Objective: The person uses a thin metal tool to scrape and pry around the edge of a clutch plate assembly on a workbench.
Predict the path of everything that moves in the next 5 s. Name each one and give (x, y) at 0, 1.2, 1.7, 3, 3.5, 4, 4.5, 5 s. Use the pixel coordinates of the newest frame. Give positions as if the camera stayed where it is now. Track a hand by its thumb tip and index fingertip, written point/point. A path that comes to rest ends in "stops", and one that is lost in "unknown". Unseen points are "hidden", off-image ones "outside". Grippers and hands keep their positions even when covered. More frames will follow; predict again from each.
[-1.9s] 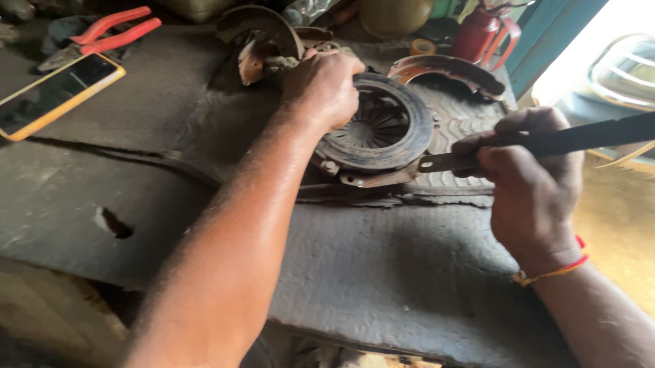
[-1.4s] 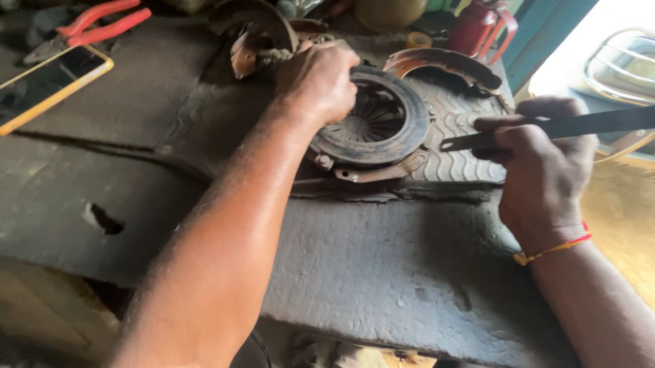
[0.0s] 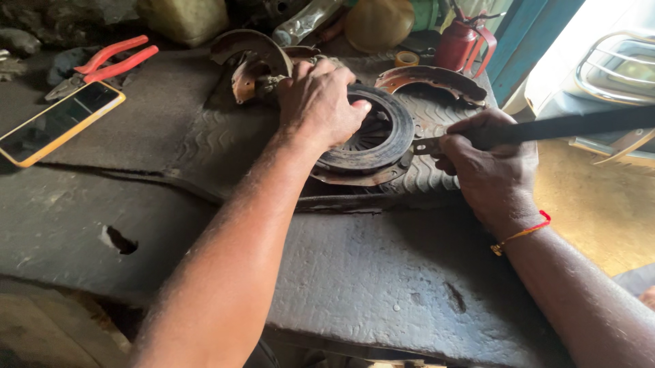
long flat metal blade: (542, 130) (519, 115) (517, 115) (517, 112) (497, 119) (500, 115) (517, 140) (515, 191)
left hand: (367, 107)/(351, 79) (369, 120)/(348, 88) (368, 119)/(346, 89) (366, 116)/(345, 83) (366, 120)/(344, 92) (365, 119)/(345, 90) (364, 117)/(344, 94) (364, 116)/(344, 96)
right hand: (444, 133)/(451, 130) (448, 132)/(448, 128) (452, 129)/(455, 124) (447, 128)/(451, 123) (446, 131)/(448, 126) (440, 135)/(442, 130) (457, 135)/(456, 118) (431, 172)/(430, 156)

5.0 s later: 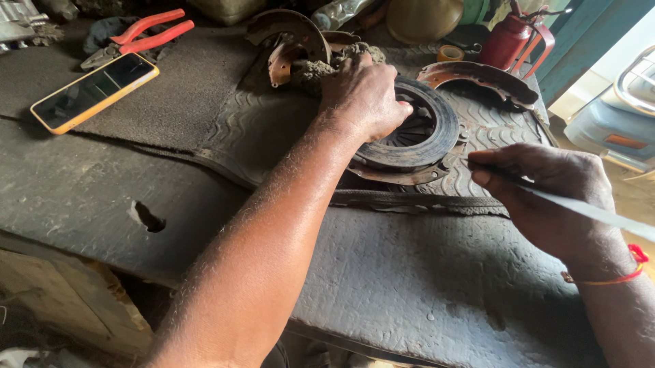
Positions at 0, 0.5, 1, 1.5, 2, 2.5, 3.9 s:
long flat metal blade: (573, 205) (567, 227) (578, 226) (583, 221) (571, 217) (571, 223) (583, 159)
right hand: (476, 176)/(476, 159) (466, 178)/(466, 166) (470, 176)/(470, 162) (473, 174)/(472, 161) (466, 184)/(462, 169) (466, 182)/(462, 169) (499, 156)/(490, 137)

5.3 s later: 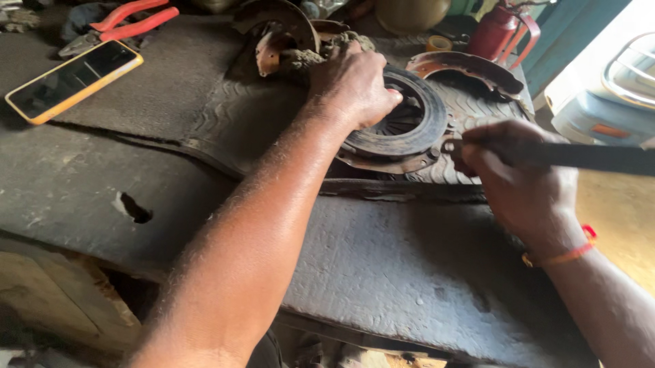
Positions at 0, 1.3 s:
long flat metal blade: (563, 155) (546, 181)
right hand: (472, 146)/(470, 139) (451, 162)/(452, 149)

